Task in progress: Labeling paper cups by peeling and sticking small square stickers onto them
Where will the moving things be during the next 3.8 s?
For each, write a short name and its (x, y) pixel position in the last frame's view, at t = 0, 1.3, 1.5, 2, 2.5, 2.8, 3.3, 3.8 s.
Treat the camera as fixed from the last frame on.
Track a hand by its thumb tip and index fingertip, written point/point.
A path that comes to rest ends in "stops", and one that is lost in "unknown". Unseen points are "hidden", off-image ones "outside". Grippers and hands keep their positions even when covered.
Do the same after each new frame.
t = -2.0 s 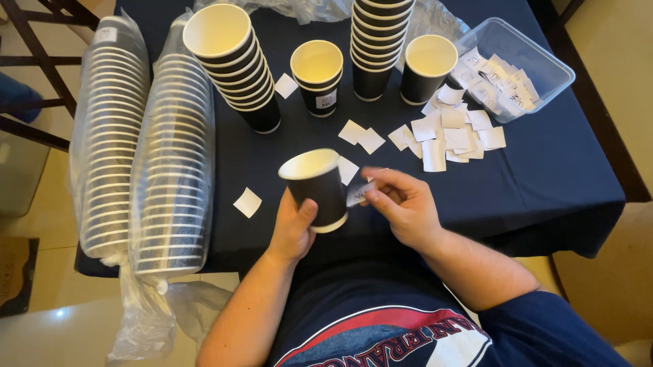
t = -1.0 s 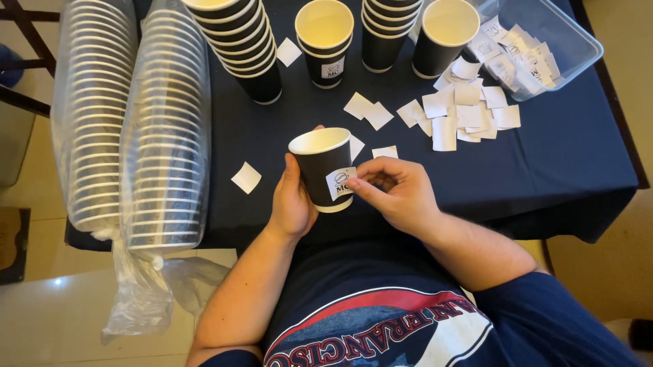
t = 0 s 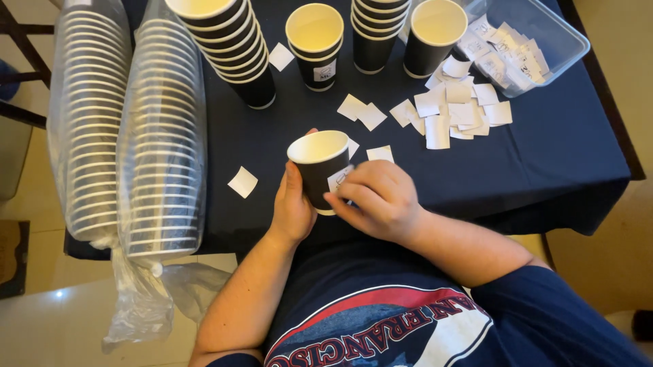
bunch of white logo stickers: (506, 54) (500, 46) (504, 43) (539, 15) (510, 31) (419, 92) (362, 84) (367, 98)
left hand: (287, 163)/(312, 131) (293, 169)/(311, 135) (295, 169)/(312, 136) (297, 168)/(313, 134) (298, 169)/(312, 134) stops
right hand: (330, 189)/(341, 190) (537, 59)/(503, 29) (535, 64)/(507, 39) (535, 35)/(557, 4) (494, 55)/(519, 25) (420, 106)/(414, 91) (369, 91)/(363, 86) (379, 117)/(358, 79)

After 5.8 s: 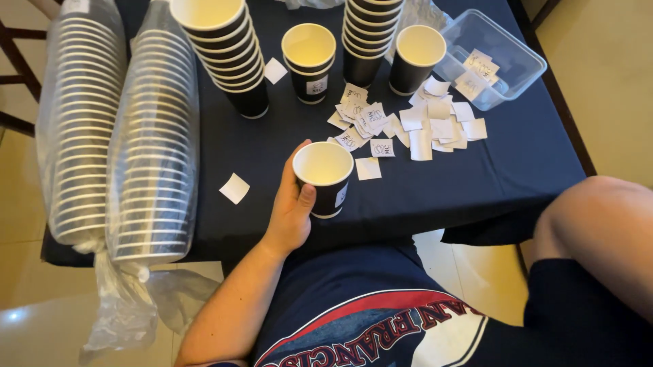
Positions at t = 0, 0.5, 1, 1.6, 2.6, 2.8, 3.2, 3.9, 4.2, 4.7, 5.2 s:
black paper cup: (324, 178) (325, 177) (322, 175) (298, 148) (289, 139) (290, 138) (287, 128) stops
left hand: (310, 186)/(305, 144) (311, 185)/(307, 142) (309, 184)/(302, 142) (315, 165)/(269, 125) (304, 156)/(256, 123) (303, 155)/(254, 121) (292, 154)/(248, 124) (309, 174)/(297, 162) (328, 183)/(329, 172) (339, 185)/(343, 172) (336, 180)/(340, 169)

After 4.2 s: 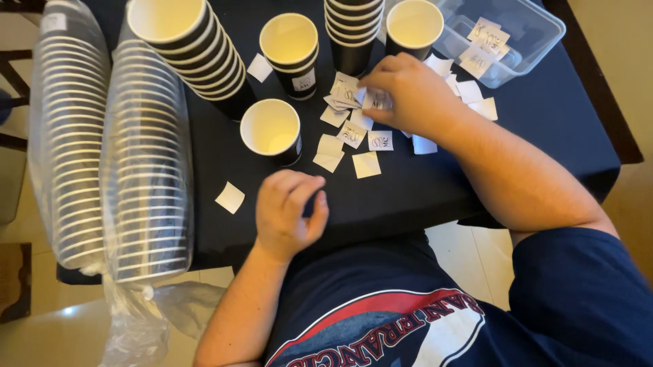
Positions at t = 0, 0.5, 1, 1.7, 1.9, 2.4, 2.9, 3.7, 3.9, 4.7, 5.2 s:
white square logo sticker: hidden (373, 99) (372, 91) (328, 187) (330, 195) (329, 196) (329, 197) (329, 196) (328, 196) (333, 201) (354, 197)
left hand: (319, 190)/(318, 179) (332, 190)/(334, 176) (327, 186)/(330, 173) (328, 185)/(324, 186) (327, 184)/(324, 186) (325, 185)/(323, 189) (326, 188)/(323, 191) (328, 186)/(325, 189) (327, 187)/(324, 191) (332, 194)/(331, 196) (333, 200)/(336, 198)
right hand: (367, 111)/(359, 86) (377, 88)/(369, 86) (374, 82)/(370, 81) (334, 192)/(330, 183) (335, 192)/(331, 186) (337, 195)/(330, 191) (338, 196)/(331, 192) (338, 197)/(332, 192) (337, 197)/(330, 193) (341, 198)/(335, 192) (346, 194)/(344, 195)

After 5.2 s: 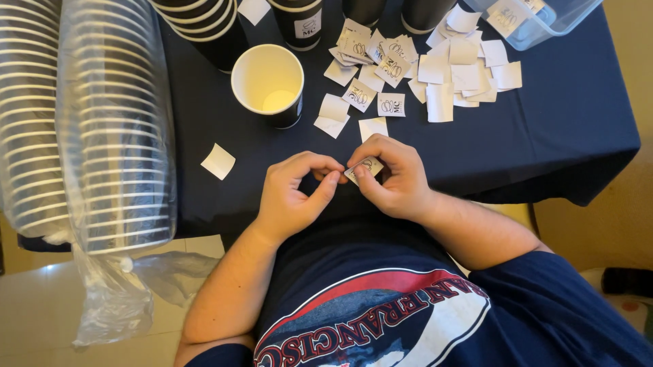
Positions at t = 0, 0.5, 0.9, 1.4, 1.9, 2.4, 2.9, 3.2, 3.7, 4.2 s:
white square logo sticker: (363, 169) (362, 170) (361, 173) (362, 174) (360, 174) (361, 173) (360, 175) (358, 175) (348, 157) (332, 155)
right hand: (354, 165)/(351, 166) (349, 168)/(347, 166) (349, 168)/(348, 168) (351, 169)/(348, 170) (348, 168)/(347, 169) (349, 167)/(347, 167) (348, 167)/(345, 169) (346, 168)/(343, 170) (340, 166)/(349, 163) (337, 170)/(339, 167)

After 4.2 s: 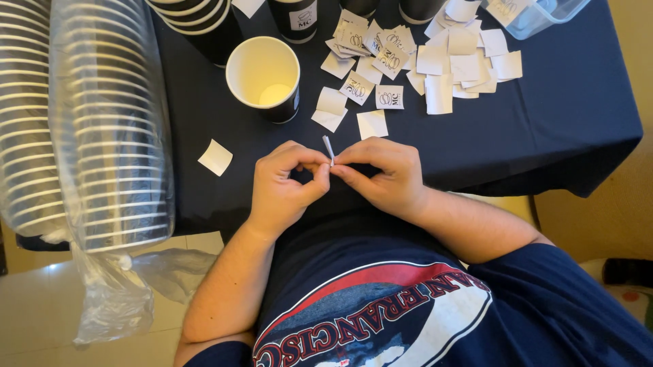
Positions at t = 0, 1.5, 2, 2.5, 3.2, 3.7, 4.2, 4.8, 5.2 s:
white square logo sticker: (329, 150) (347, 156) (350, 152) (353, 147) (338, 179) (343, 220) (348, 186) (352, 181) (348, 175)
white sticker backing paper: (328, 149) (358, 120) stops
black paper cup: (421, 11) (421, 11) (421, 11) (421, 11) (411, 149) (376, 142) (343, 149) (347, 153) (345, 155)
left hand: (331, 164)/(329, 164) (341, 148)/(344, 148) (365, 183)/(356, 179) (353, 152)/(352, 144) (319, 179)/(323, 177) (323, 214)/(326, 214) (335, 185)/(317, 156) (340, 180)/(321, 158) (340, 179)/(316, 152)
right hand: (334, 165)/(336, 161) (357, 184)/(357, 150) (335, 217)/(349, 197) outside (461, 116)/(377, 76) (398, 122)/(365, 66) (368, 159)/(351, 87) (390, 158)/(354, 96) (352, 184)/(352, 96)

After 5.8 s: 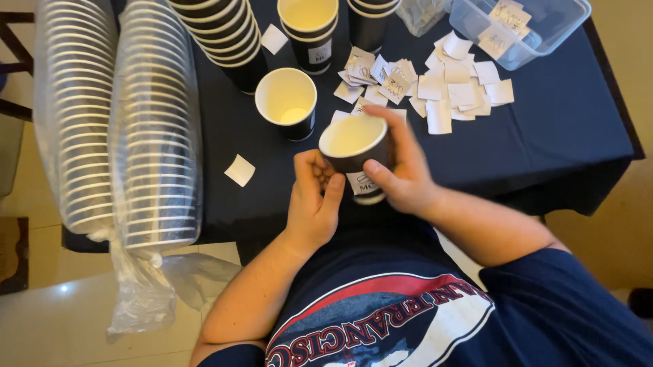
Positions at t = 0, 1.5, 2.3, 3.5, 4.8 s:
black paper cup: (287, 103) (306, 22) (311, 23) stops
black paper cup: (357, 155) outside outside stops
tall stack of black paper cups: (225, 39) (225, 39) (225, 39) (219, 51) (196, 96)
black paper cup: hidden hidden (244, 77) (298, 94) (227, 33)
left hand: (342, 172)/(331, 167) (327, 168)/(312, 165) (328, 168)/(315, 158) (231, 65)/(177, 37) (242, 109)/(157, 88)
right hand: (368, 168)/(370, 109) (286, 22)/outside (380, 41)/(384, 16) (357, 122)/(360, 83) (230, 82)/(199, 16)

